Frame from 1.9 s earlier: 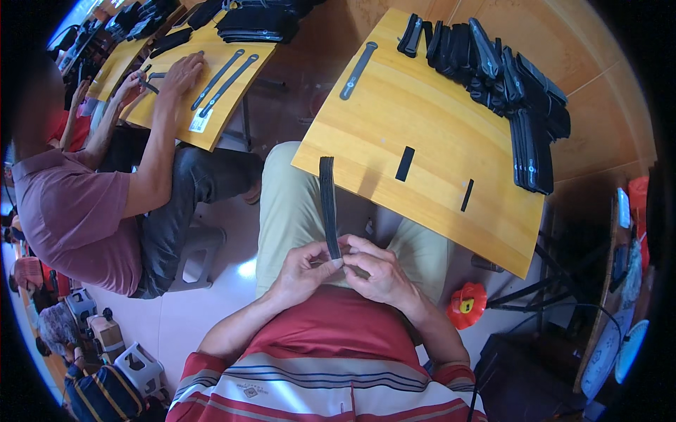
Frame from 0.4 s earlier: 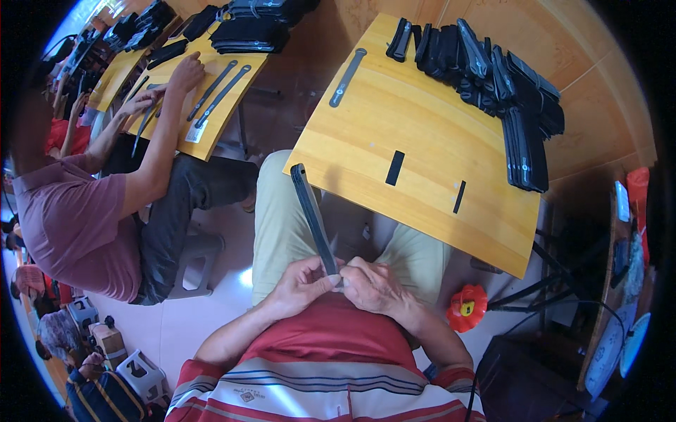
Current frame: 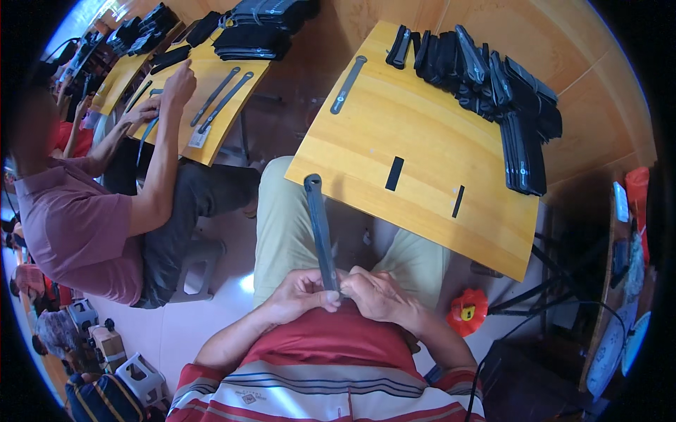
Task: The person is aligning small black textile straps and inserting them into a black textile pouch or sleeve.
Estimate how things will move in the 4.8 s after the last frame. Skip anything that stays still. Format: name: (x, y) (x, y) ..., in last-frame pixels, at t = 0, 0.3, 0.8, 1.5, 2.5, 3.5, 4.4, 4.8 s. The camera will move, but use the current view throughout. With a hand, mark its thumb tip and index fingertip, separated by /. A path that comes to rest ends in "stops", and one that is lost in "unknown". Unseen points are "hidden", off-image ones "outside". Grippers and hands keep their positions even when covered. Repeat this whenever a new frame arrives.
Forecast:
stack of black straps: (322, 237) (324, 237) (322, 235) (355, 278) (296, 241) (303, 239) (291, 214) (307, 214)
gray strap with logo: hidden (332, 239) (324, 236) (453, 211) (383, 106) (364, 105) stops
left hand: (334, 294)/(342, 284) (332, 303)/(338, 293) (329, 297)/(337, 289) (309, 321)/(318, 316) (288, 299)/(294, 293) (294, 297)/(298, 291) (306, 275)/(307, 266) (320, 271)/(324, 260)
right hand: (346, 290)/(349, 284) (359, 272)/(359, 266) (337, 296)/(336, 289) (502, 185)/(495, 182) (428, 96)/(431, 90) (354, 145)/(359, 136) (320, 252)/(318, 236) (329, 276)/(327, 262)

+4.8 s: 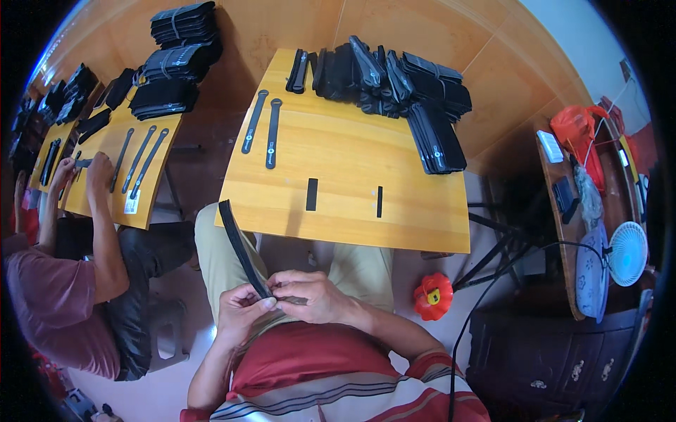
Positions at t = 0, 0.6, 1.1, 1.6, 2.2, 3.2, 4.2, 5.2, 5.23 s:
stack of black straps: (243, 253) (257, 259) (272, 255) (271, 249) (272, 261) (287, 260) (299, 265) (272, 260) (273, 260)
left hand: (271, 302)/(271, 291) (278, 305)/(279, 294) (285, 300)/(285, 289) (289, 300)/(287, 288) (300, 312)/(300, 312) (301, 316)/(304, 309) (304, 317)/(307, 306) (299, 309)/(300, 297) (299, 310)/(300, 298)
right hand: (280, 305)/(273, 292) (285, 307)/(283, 300) (292, 302)/(293, 298) (297, 300)/(294, 295) (307, 301)/(301, 297) (309, 319)/(306, 308) (310, 319)/(308, 310) (309, 309)/(317, 308) (309, 310)/(317, 309)

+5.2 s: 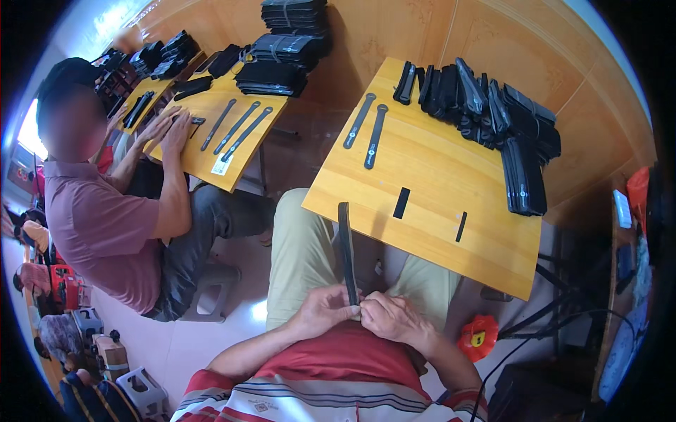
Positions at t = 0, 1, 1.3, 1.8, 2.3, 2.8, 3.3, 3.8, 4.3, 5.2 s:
stack of black straps: (348, 254) (343, 256) (340, 257) (350, 268) (330, 254) (331, 258) (336, 250) (327, 248) (355, 290) (306, 268)
gray strap with logo: hidden hidden hidden hidden hidden hidden hidden (329, 250) (430, 210) (394, 149)
left hand: (356, 308)/(361, 297) (352, 310)/(358, 296) (352, 310)/(358, 295) (346, 324)/(351, 317) (347, 314)/(356, 299) (348, 317)/(357, 303) (347, 311)/(355, 300) (344, 307)/(347, 302) (319, 343)/(319, 336) (311, 327)/(314, 319)
right hand: (365, 311)/(373, 312) (358, 312)/(360, 304) (362, 309)/(362, 306) (362, 324)/(364, 320) (350, 317)/(354, 301) (352, 318)/(353, 309) (352, 302)/(355, 299) (352, 297)/(356, 296) (472, 168)/(468, 173) (428, 165)/(429, 163)

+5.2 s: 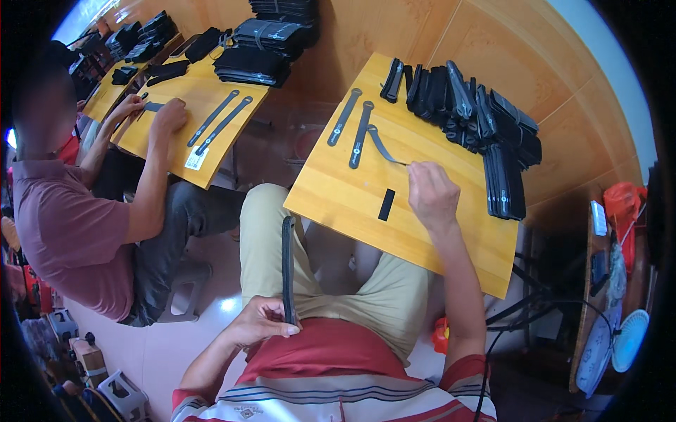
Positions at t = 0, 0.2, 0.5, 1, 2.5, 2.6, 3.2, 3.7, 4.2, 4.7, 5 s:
stack of black straps: (287, 270) (289, 269) (288, 260) (366, 134) (369, 133) (369, 134) (364, 129) (343, 180) (333, 209) (346, 217) (353, 224)
gray strap with logo: (383, 151) (378, 155) (375, 155) (373, 151) (384, 137) (383, 138) (382, 143) stops
left hand: (296, 331)/(298, 323) (296, 330)/(298, 322) (298, 321)/(298, 314) (352, 174)/(344, 156) (352, 173)/(342, 158) (352, 174)/(343, 158) (350, 175)/(345, 163) (354, 243)/(352, 236) (346, 272)/(349, 259) (349, 279)/(351, 271) (348, 285)/(350, 278)
right hand: (415, 169)/(417, 166) (401, 182)/(401, 181) (383, 188)/(387, 185) (382, 183)/(385, 180) (378, 165)/(382, 160) (375, 167)/(379, 161) (386, 161)/(385, 158) (354, 256)/(357, 241) (350, 275)/(352, 264) (356, 282)/(354, 273) (356, 285)/(355, 277)

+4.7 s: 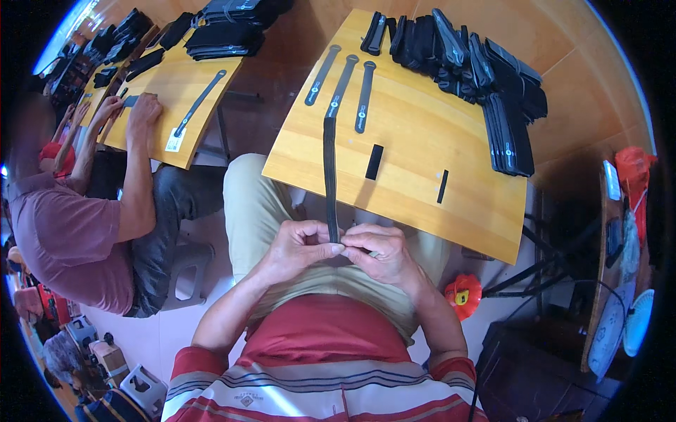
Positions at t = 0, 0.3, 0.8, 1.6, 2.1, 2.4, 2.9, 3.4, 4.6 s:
stack of black straps: (330, 179) (339, 186) (335, 191) (335, 200) (331, 205) (327, 204) (319, 205) (305, 196) (322, 213)
left hand: (339, 248)/(341, 238) (338, 254)/(340, 246) (337, 256)/(340, 249) (335, 260)/(335, 254) (334, 267)/(330, 265) (332, 266)/(331, 263) (333, 266)/(333, 262) (331, 258)/(334, 252) (326, 279)/(334, 274)
right hand: (346, 251)/(343, 240) (347, 254)/(344, 245) (344, 261)/(343, 252) (342, 267)/(339, 256) (341, 273)/(340, 264) (340, 273)/(341, 268) (342, 271)/(345, 267) (341, 265)/(342, 253) (331, 284)/(335, 278)

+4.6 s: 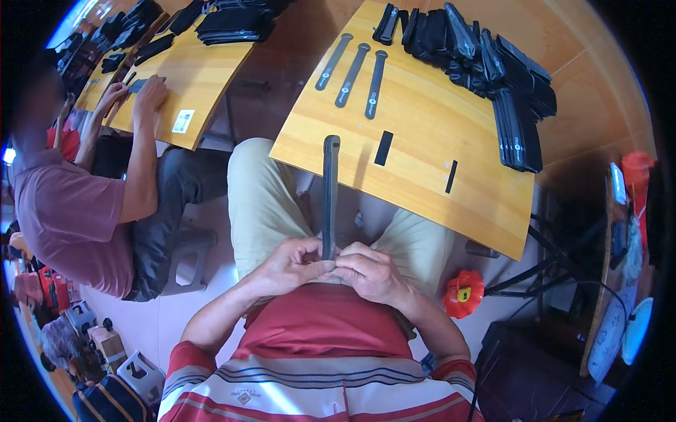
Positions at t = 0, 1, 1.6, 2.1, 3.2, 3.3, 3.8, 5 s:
stack of black straps: (330, 197) (305, 206) (310, 210) (345, 247) (309, 227) (309, 226) (312, 223) (303, 198)
gray strap with logo: hidden hidden (306, 220) (386, 213) (416, 102) (415, 103) (408, 94) (406, 92)
left hand: (331, 265)/(339, 260) (311, 278)/(316, 270) (316, 267)/(325, 263) (316, 299)/(320, 295) (302, 285)/(308, 276) (303, 284)/(309, 276) (308, 279)/(315, 272) (326, 258)/(332, 245)
right hand: (336, 270)/(340, 264) (326, 292)/(334, 248) (324, 275)/(323, 262) (430, 184)/(428, 184) (424, 142)/(423, 134) (421, 143)/(420, 134) (407, 135)/(408, 122) (334, 262)/(329, 244)

